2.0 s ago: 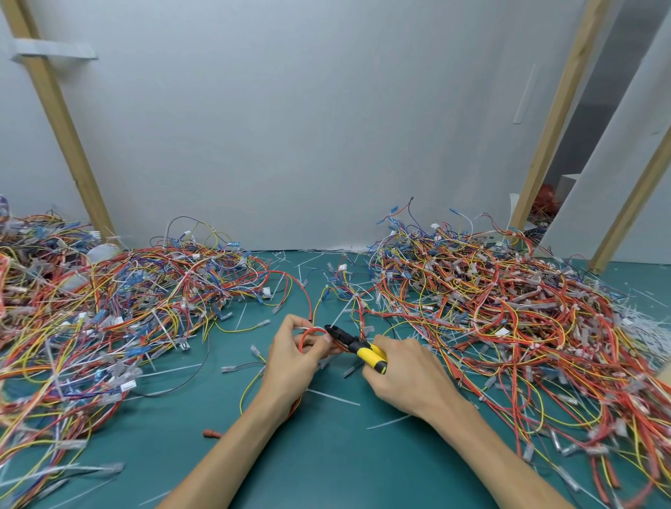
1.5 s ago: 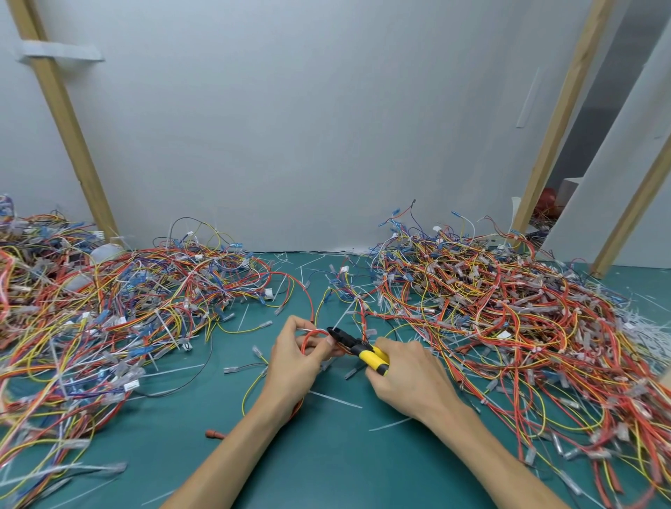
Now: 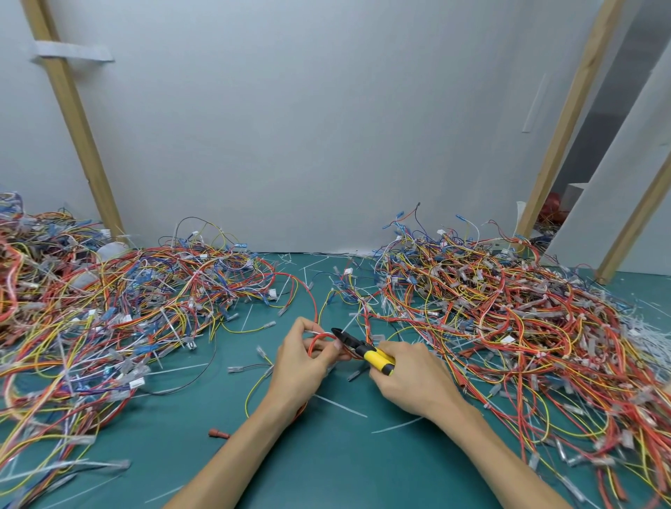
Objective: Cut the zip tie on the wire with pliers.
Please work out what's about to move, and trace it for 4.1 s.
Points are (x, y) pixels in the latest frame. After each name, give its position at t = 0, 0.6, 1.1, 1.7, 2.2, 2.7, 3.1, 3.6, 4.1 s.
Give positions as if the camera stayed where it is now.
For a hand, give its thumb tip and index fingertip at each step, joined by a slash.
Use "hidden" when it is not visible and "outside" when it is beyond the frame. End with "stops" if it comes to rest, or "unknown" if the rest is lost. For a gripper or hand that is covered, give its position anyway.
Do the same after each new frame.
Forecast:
yellow and black cutting pliers: (366, 352) (370, 345) (386, 330) (413, 322) (371, 223) (343, 296) (368, 293) (403, 317) (404, 323)
red and yellow wire harness: (346, 352) (348, 349) (354, 334) (356, 331) (346, 295) (337, 322) (345, 323) (342, 303) (343, 305)
left hand: (338, 343)/(323, 337) (339, 340)/(324, 337) (345, 342)/(343, 336) (336, 364)/(336, 385) (347, 327)/(368, 336) (329, 329)/(344, 347) (338, 338)/(351, 352) (337, 335)/(348, 344) (339, 337)/(346, 343)
right hand: (372, 364)/(383, 368) (374, 359)/(392, 371) (361, 340)/(353, 339) (391, 324)/(388, 327) (346, 232)/(345, 238) (334, 307)/(350, 317) (358, 305)/(369, 292) (387, 321)/(380, 331) (389, 320)/(380, 338)

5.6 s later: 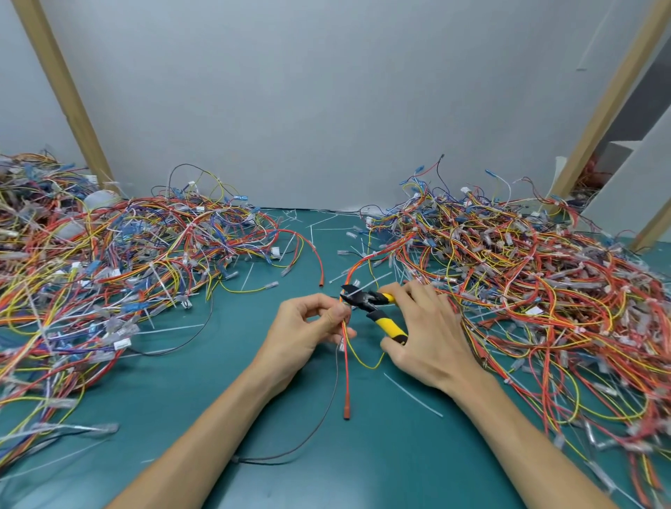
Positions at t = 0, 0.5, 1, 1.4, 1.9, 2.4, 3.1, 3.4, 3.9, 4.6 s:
right hand: (383, 341)/(379, 297) (387, 337)/(398, 324) (385, 338)/(387, 315) (389, 335)/(396, 326) (387, 334)/(390, 327) (381, 319)/(394, 315) (383, 320)/(401, 321) stops

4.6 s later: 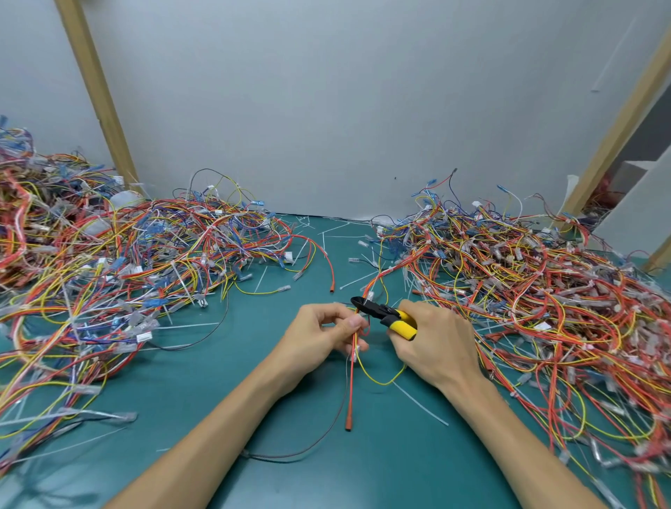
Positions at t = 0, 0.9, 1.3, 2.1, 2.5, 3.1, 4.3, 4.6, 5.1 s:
right hand: (390, 326)/(409, 329) (390, 325)/(403, 328) (390, 327)/(407, 330) (390, 329)/(409, 333) (390, 329)/(408, 335) (398, 334)/(400, 310) (395, 329)/(410, 329) (397, 335)/(399, 310) (406, 334)/(415, 326)

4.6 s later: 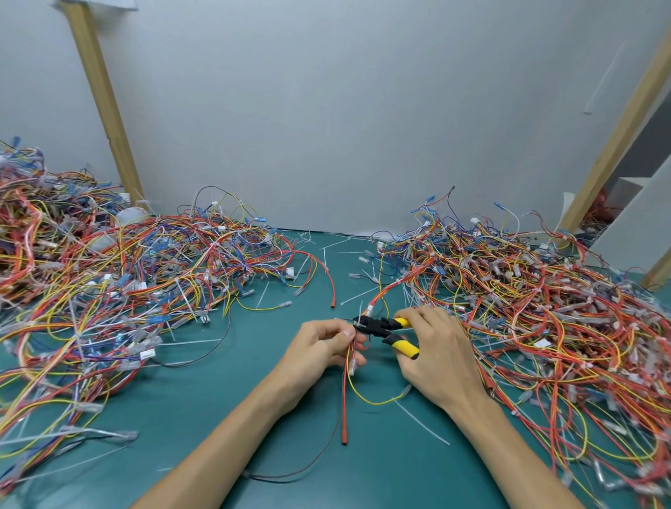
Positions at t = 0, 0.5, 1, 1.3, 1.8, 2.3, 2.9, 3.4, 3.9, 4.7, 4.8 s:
yellow and black cutting pliers: (390, 333) (392, 335) (391, 335) (391, 337) (391, 336) (399, 330) (410, 317) (437, 304) (455, 312) stops
red and yellow wire harness: (372, 302) (372, 302) (368, 300) (367, 302) (367, 301) (368, 299) (315, 241) (340, 320) (385, 361) (392, 361) (394, 298)
left hand: (351, 331)/(359, 346) (352, 329)/(362, 345) (355, 327)/(361, 344) (355, 329)/(361, 345) (357, 328)/(361, 343) (354, 326)/(362, 341) (276, 259)/(277, 273) (243, 261)/(268, 275) (305, 300)/(302, 306) (402, 313)/(388, 304) (395, 302)/(393, 299)
right hand: (398, 352)/(400, 326) (406, 351)/(415, 342) (399, 351)/(410, 346) (399, 350)/(415, 354) (409, 358)/(420, 356) (411, 352)/(421, 354) (413, 347)/(428, 327) (426, 326)/(453, 305) (433, 311)/(427, 310) stops

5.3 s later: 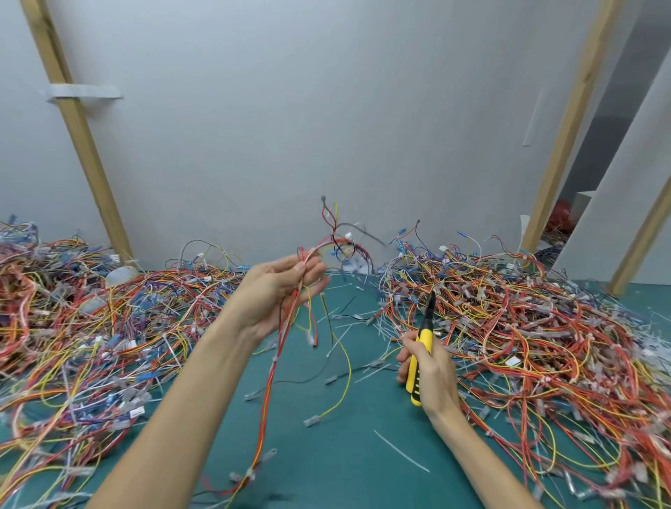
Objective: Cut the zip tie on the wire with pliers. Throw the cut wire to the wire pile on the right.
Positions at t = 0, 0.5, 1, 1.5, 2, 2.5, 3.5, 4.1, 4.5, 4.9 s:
yellow and black cutting pliers: (425, 342) (424, 343) (419, 343) (416, 345) (359, 373) (420, 339) (405, 346) (354, 385) (353, 387) (372, 395)
red and yellow wire harness: (294, 304) (306, 267) (298, 375) (289, 380) (277, 373) (281, 369) (285, 397) (283, 336) (285, 325) (313, 318)
left hand: (307, 272)/(318, 260) (313, 226)/(324, 205) (309, 348)/(316, 335) (294, 346)/(302, 334) (277, 334)/(279, 318) (281, 339)/(286, 322) (297, 398)/(270, 393) (287, 309)/(290, 297) (296, 291)/(302, 282) (333, 300)/(346, 284)
right hand: (404, 340)/(398, 345) (405, 339)/(399, 341) (399, 345)/(394, 343) (395, 347)/(391, 344) (364, 402)/(379, 383) (400, 353)/(422, 361) (387, 362)/(405, 366) (350, 403)/(349, 363) (345, 401)/(348, 377) (360, 253)/(343, 266)

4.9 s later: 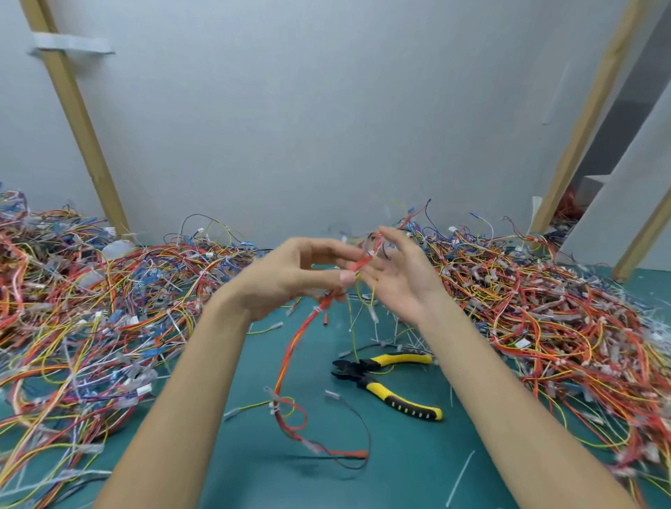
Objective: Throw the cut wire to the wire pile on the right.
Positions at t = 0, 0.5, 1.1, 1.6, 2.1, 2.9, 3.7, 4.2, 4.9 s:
red and yellow wire harness: (330, 297) (378, 281) (396, 259) (388, 284) (385, 313) (406, 312) (473, 240) (457, 290) hidden
left hand: (352, 279)/(366, 262) (351, 325)/(366, 292) (303, 366)/(328, 355) (306, 294)/(322, 283) (296, 303)/(323, 291) (307, 302)/(316, 297) (396, 322)/(396, 317) (403, 340)/(410, 330) (331, 327)/(341, 321)
right hand: (377, 231)/(358, 244) (377, 194)/(364, 177) (423, 182)/(420, 162) (416, 225)/(401, 204) (403, 255)/(380, 237) (428, 248)/(411, 226) (501, 143)/(486, 129) (472, 277)/(481, 250) (352, 325)/(352, 304)

